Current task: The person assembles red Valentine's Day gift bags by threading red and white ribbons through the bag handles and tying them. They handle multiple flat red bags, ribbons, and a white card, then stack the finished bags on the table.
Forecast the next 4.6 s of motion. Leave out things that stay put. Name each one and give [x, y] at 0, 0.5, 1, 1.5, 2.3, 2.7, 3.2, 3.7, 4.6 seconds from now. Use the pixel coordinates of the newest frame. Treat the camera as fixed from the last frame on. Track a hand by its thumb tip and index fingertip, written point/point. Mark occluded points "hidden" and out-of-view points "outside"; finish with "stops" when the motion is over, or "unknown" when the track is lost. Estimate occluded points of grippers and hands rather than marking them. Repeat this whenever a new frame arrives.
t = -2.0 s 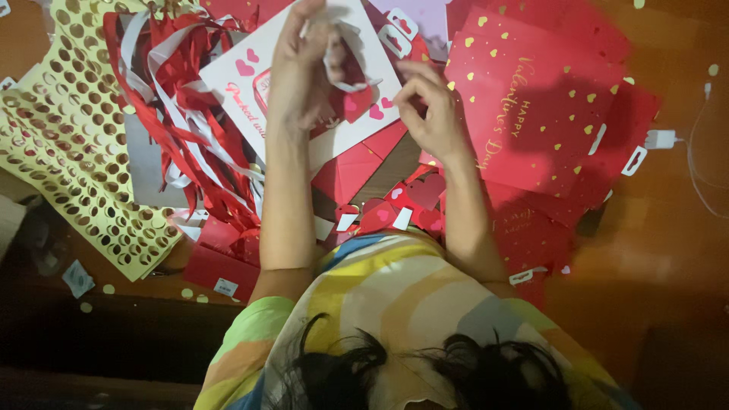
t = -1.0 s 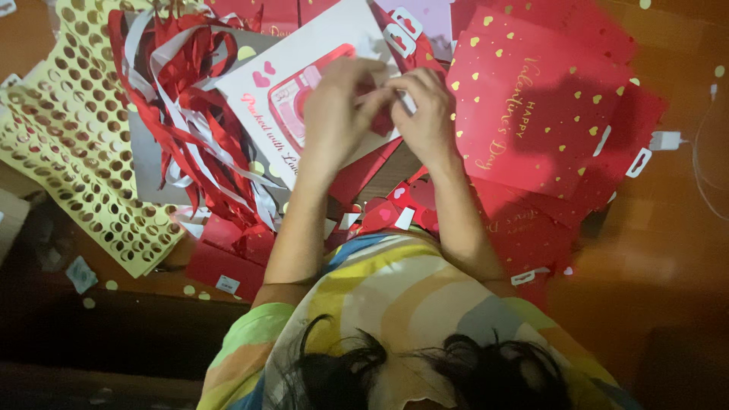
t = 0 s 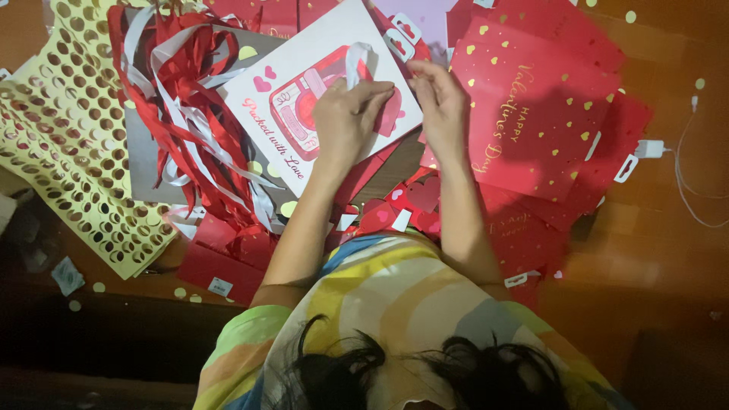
white Packed with Love gift bag: [322, 97] [313, 94] [313, 93] [312, 93] [310, 92] [311, 92] [310, 92] [310, 93] [305, 97]
white ribbon handle: [358, 63] [351, 69] [351, 67] [346, 66] [343, 69] [344, 70] [343, 70] [350, 78] [345, 78]
left hand: [388, 94]/[386, 86] [379, 96]/[377, 91] [380, 96]/[379, 91] [378, 95]/[373, 92] [364, 92]/[361, 92] [367, 93]/[363, 93] [364, 94]/[360, 95] [370, 100]/[368, 98] [362, 93]/[370, 85]
right hand: [417, 80]/[412, 66] [400, 104]/[395, 95] [395, 96]/[398, 91] [397, 96]/[400, 89] [386, 95]/[387, 91] stops

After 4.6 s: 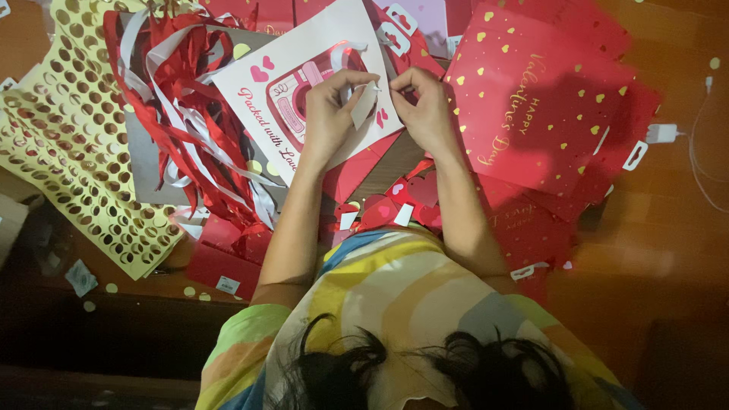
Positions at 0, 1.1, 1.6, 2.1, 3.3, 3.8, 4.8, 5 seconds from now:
white Packed with Love gift bag: [308, 91] [308, 91] [308, 91] [307, 92] [322, 100] [320, 104] [322, 102] [318, 109]
white ribbon handle: [347, 71] [348, 66] [363, 56] [347, 78] [359, 88] [363, 96] [358, 96] [376, 106]
left hand: [365, 86]/[373, 77] [375, 94]/[375, 90] [365, 56]/[362, 30] [348, 55]/[347, 59] [375, 76]/[375, 64] [374, 82]/[371, 75] [358, 73]/[357, 74] [369, 100]/[365, 96]
right hand: [389, 90]/[392, 88] [391, 87]/[392, 80] [384, 87]/[388, 78] [383, 88]/[389, 82] [389, 80]/[386, 72] [391, 82]/[389, 73] [401, 63]/[395, 64] [390, 73]/[392, 69]

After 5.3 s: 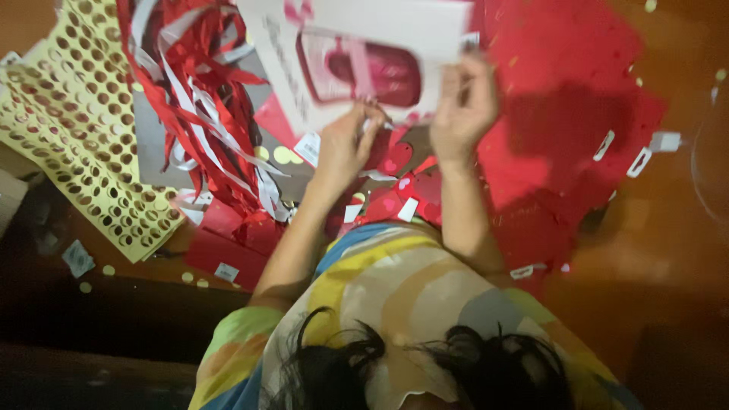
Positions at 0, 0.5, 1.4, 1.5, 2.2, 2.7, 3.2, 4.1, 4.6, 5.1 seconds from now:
white Packed with Love gift bag: [355, 63] [584, 67] [556, 76] stops
white ribbon handle: [370, 142] [328, 143] hidden hidden hidden hidden hidden hidden hidden hidden
red gift bag with gold hearts: [290, 125] [290, 125] [342, 99] [343, 92] [340, 101] [339, 81] [334, 76] [334, 76] stops
red ribbon handle: hidden [391, 50] [391, 50] [391, 50] [391, 50] [379, 67] [363, 74] [367, 77] [369, 76] [356, 62]
left hand: [379, 120]/[378, 116] [329, 100]/[329, 95] [383, 64]/[386, 49] [389, 67]/[388, 58] [350, 45]/[348, 46] [400, 85]/[383, 52] [378, 73]/[374, 73] [380, 83]/[374, 82] [380, 79]/[369, 83] [343, 61]/[342, 65]
right hand: [455, 66]/[457, 63] [628, 63]/[601, 38] [430, 58]/[427, 45] [407, 67]/[404, 44] [389, 84]/[398, 62] [408, 69]/[413, 60] [403, 77]/[398, 65] [412, 88]/[413, 82] [411, 85]/[409, 80] [420, 59]/[420, 64]

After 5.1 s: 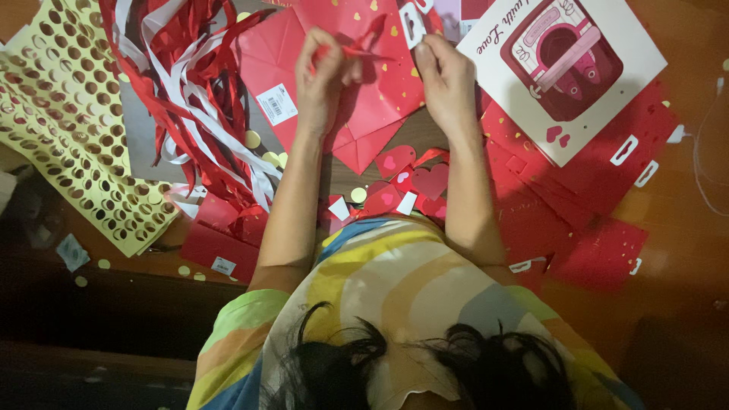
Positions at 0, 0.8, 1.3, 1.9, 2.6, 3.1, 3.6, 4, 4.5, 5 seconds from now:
red gift bag with gold hearts: [336, 66] [329, 59] [331, 66] [331, 66] [335, 67] [334, 67] [345, 69] [353, 63] [349, 50] [338, 48]
red ribbon handle: [353, 48] [329, 32] [351, 45] [358, 49] [359, 53] [357, 42] [144, 31] hidden hidden hidden
red ribbon handle: hidden hidden hidden hidden hidden hidden hidden [461, 61] [409, 66] [394, 48]
left hand: [340, 46]/[339, 51] [313, 25]/[319, 28] [364, 37]/[367, 34] [385, 56]/[381, 45] [384, 53]/[382, 50] [361, 44]/[363, 42] [216, 37]/[197, 25] [150, 65]/[76, 43] [417, 77]/[402, 66] [390, 53]/[388, 59]
right hand: [419, 45]/[419, 50] [387, 79]/[383, 61] [386, 60]/[385, 38] [398, 47]/[402, 38] [415, 52]/[412, 42] [418, 45]/[402, 40] [427, 64]/[425, 49] [467, 122]/[463, 123] [431, 97]/[426, 92] [395, 76]/[405, 58]

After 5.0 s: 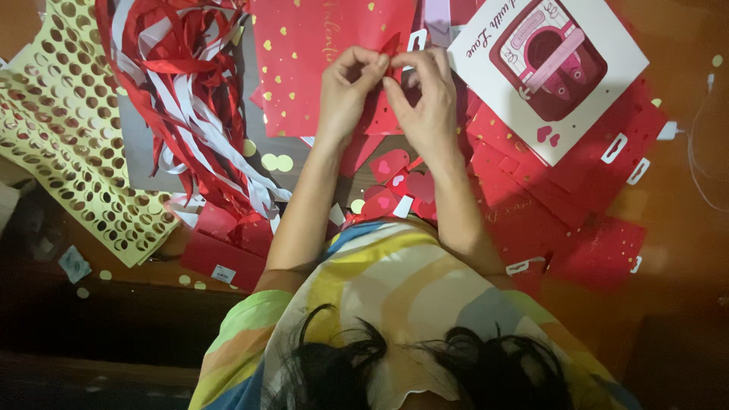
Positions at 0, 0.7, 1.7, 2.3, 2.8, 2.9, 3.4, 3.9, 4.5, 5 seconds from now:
red gift bag with gold hearts: [333, 57] [320, 69] [313, 70] [312, 73] [314, 73] [314, 74] [314, 74] [313, 74] [312, 71] [309, 70]
red ribbon handle: [387, 55] [353, 45] [362, 52] [357, 57] [359, 59] [359, 59] [361, 56] [365, 55] [359, 49] [357, 77]
left hand: [383, 60]/[382, 66] [367, 76]/[347, 45] [376, 80]/[371, 76] [367, 82]/[363, 78] [375, 83]/[370, 57] [380, 86]/[374, 61] [370, 78]/[371, 66] [365, 72]/[365, 72] [370, 39]/[358, 13] [334, 29]/[337, 32]
right hand: [389, 82]/[398, 64] [398, 78]/[421, 31] [397, 82]/[397, 77] [395, 86]/[395, 74] [394, 80]/[390, 71] [394, 79]/[390, 72] [396, 79]/[399, 69] [393, 76]/[397, 70] [392, 69]/[404, 34] [386, 72]/[392, 45]

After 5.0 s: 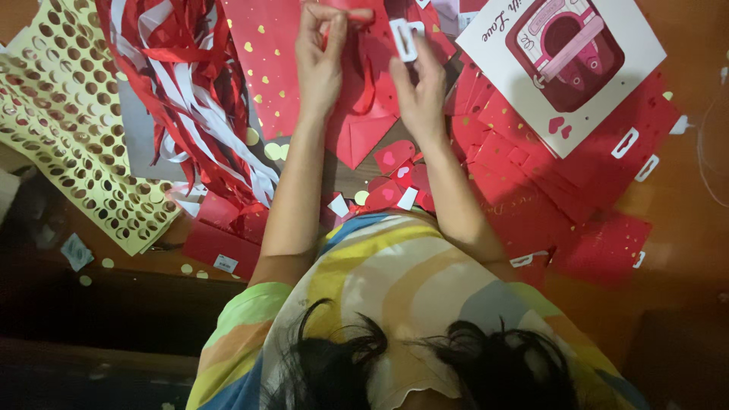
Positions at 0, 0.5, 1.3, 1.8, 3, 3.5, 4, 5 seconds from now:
red gift bag with gold hearts: [313, 55] [305, 58] [305, 60] [306, 59] [571, 39] [549, 60] stops
red ribbon handle: [362, 63] [351, 76] [355, 84] [359, 85] [355, 98] [176, 81] hidden hidden
red gift bag with gold hearts and heart tag: [360, 137] [360, 137] [360, 137] [360, 137] [360, 137] [360, 137] [353, 72] [334, 67]
left hand: [340, 11]/[342, 15] [329, 13]/[336, 9] [352, 37]/[350, 26] [357, 36]/[359, 31] [362, 74]/[362, 68] [153, 26]/[122, 10] [399, 66]/[388, 21] [398, 36]/[386, 24]
right hand: [393, 58]/[399, 29] [362, 41]/[356, 22] [379, 35]/[375, 29] [385, 31]/[383, 23] [695, 44]/[698, 35] [511, 32]/[518, 10] [407, 57]/[414, 17] [395, 51]/[401, 12]

